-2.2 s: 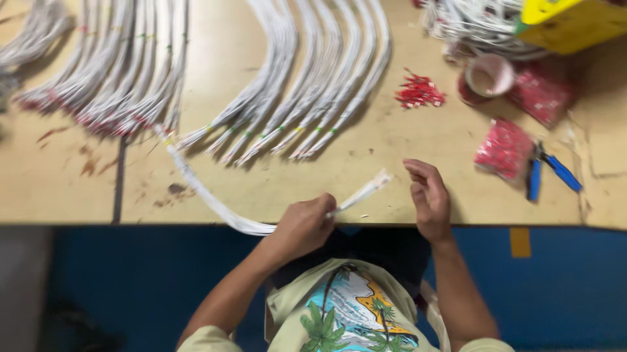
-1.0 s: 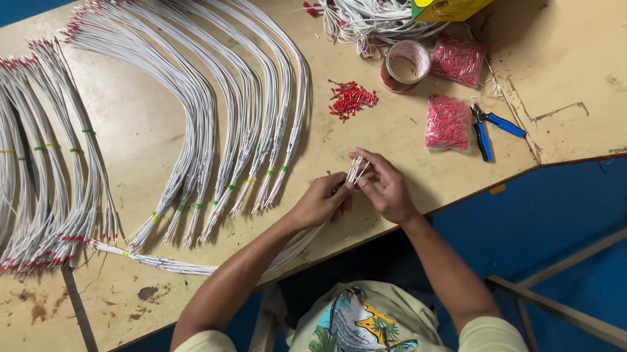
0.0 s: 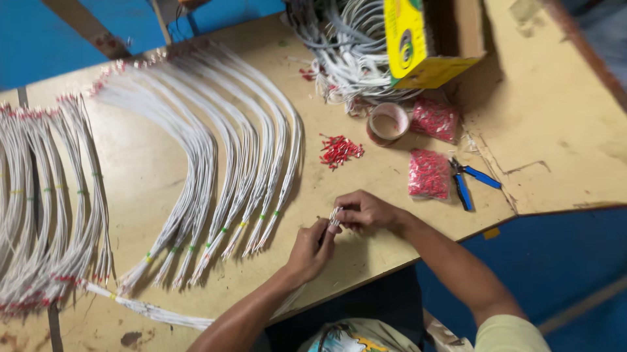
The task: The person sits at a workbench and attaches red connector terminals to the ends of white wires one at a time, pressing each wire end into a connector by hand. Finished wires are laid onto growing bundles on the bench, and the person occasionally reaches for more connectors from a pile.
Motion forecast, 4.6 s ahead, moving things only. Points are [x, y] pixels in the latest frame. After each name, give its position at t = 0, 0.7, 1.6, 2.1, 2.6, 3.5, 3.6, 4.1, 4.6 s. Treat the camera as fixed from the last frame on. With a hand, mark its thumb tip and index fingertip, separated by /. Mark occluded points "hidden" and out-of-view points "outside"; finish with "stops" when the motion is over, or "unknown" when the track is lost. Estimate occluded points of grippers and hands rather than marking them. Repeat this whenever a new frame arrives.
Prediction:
left hand: [335, 227]/[338, 233] [342, 233]/[342, 239] [339, 235]/[340, 241] [339, 240]/[339, 247] [339, 244]/[339, 249] [336, 246]/[335, 251] [334, 245]/[334, 251] [341, 242]/[344, 249] [345, 248]/[347, 256]
right hand: [337, 216]/[341, 224] [346, 218]/[351, 226] [342, 226]/[347, 232] [349, 226]/[358, 232] [364, 206]/[361, 213] [366, 211]/[376, 217] [376, 195]/[383, 206] [355, 213]/[356, 221] [347, 240]/[354, 240]

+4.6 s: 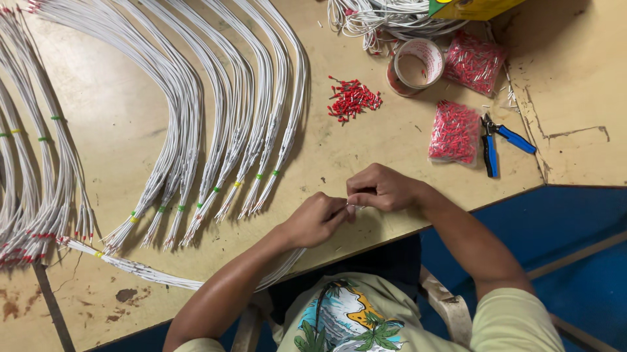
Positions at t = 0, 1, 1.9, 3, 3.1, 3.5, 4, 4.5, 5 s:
left hand: [350, 211]/[351, 218] [348, 217]/[348, 227] [348, 221]/[344, 229] [351, 216]/[346, 226] [352, 220]/[343, 227] [351, 227]/[346, 229] [343, 224]/[340, 231] [352, 221]/[352, 230] [350, 215]/[354, 227]
right hand: [351, 203]/[359, 202] [359, 184]/[364, 197] [360, 212]/[372, 212] [361, 206]/[368, 206] [362, 207]/[371, 207] [367, 219]/[377, 213] [381, 183]/[392, 189] [365, 204]/[366, 205] [361, 205]/[363, 205]

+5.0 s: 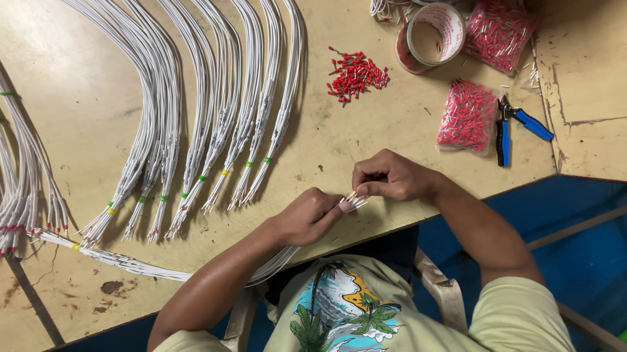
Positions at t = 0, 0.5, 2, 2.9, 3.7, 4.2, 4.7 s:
white wire bundle with yellow band: [182, 277] [183, 276] [184, 279] [190, 272] [197, 262] stops
left hand: [347, 205]/[351, 215] [349, 209]/[346, 216] [346, 207]/[339, 214] [344, 161]/[337, 173] [346, 153]/[344, 166] [344, 149]/[347, 159] [344, 149]/[345, 151]
right hand: [360, 194]/[362, 193] [358, 199]/[362, 196] [359, 194]/[364, 192] [387, 129]/[382, 141] outside [363, 160]/[357, 124] [412, 132]/[393, 114]

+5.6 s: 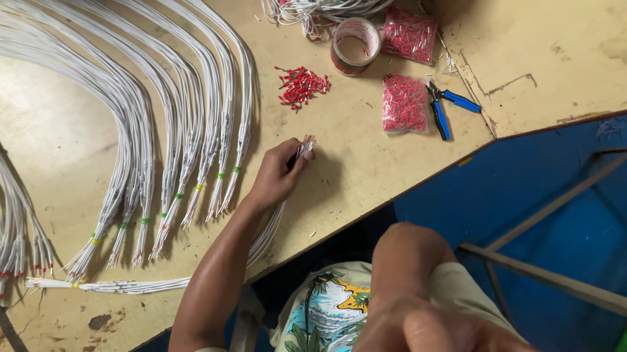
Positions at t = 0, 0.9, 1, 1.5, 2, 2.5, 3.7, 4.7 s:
red connector terminal: hidden hidden hidden hidden hidden [313, 109] [309, 132] [308, 136]
left hand: [309, 153]/[307, 158] [300, 150]/[298, 144] [300, 151]/[298, 143] [302, 156]/[298, 148] [300, 156]/[295, 147] [303, 155]/[297, 145] stops
right hand: [542, 351]/outside [327, 82]/[329, 76] [330, 86]/[334, 79] [300, 114]/[306, 102] [301, 108]/[306, 103] [319, 112]/[319, 106] [318, 128]/[313, 124] [315, 132]/[313, 128]

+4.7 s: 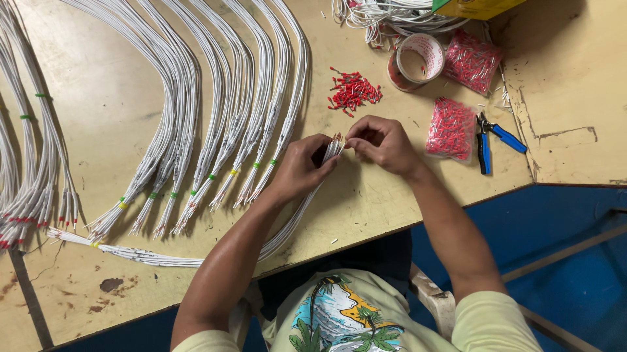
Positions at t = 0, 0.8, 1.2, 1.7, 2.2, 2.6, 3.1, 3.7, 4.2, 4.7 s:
red connector terminal: hidden hidden [351, 116] [347, 135] [343, 137] hidden hidden hidden hidden hidden
red connector terminal: hidden hidden hidden hidden hidden hidden hidden [357, 117] [347, 133] [343, 138]
right hand: [353, 140]/[352, 136] [349, 116]/[356, 113] [356, 118]/[360, 117] [354, 130]/[353, 127] [350, 135]/[350, 130] [366, 114]/[366, 109] [345, 118]/[352, 115] [358, 121]/[360, 117] [355, 131]/[350, 126] [351, 138]/[348, 131]

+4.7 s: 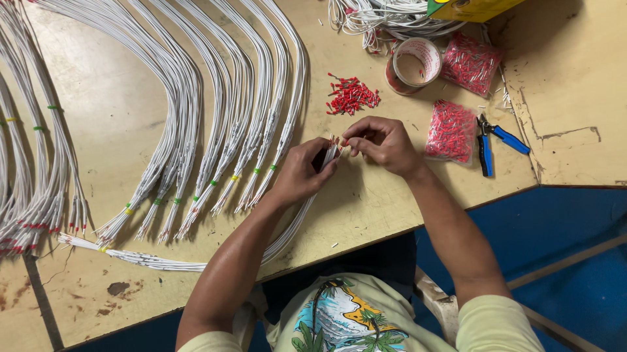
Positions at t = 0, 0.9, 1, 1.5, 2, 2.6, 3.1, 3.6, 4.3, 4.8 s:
red connector terminal: hidden hidden hidden [358, 116] [346, 140] [345, 142] hidden hidden hidden hidden
right hand: [352, 142]/[348, 135] [350, 116]/[362, 112] [349, 114]/[361, 110] [359, 116]/[364, 114] [354, 136]/[353, 131] [354, 138]/[352, 133] [360, 128]/[359, 124] [351, 130]/[358, 128] [357, 133]/[353, 128] [356, 138]/[351, 133]

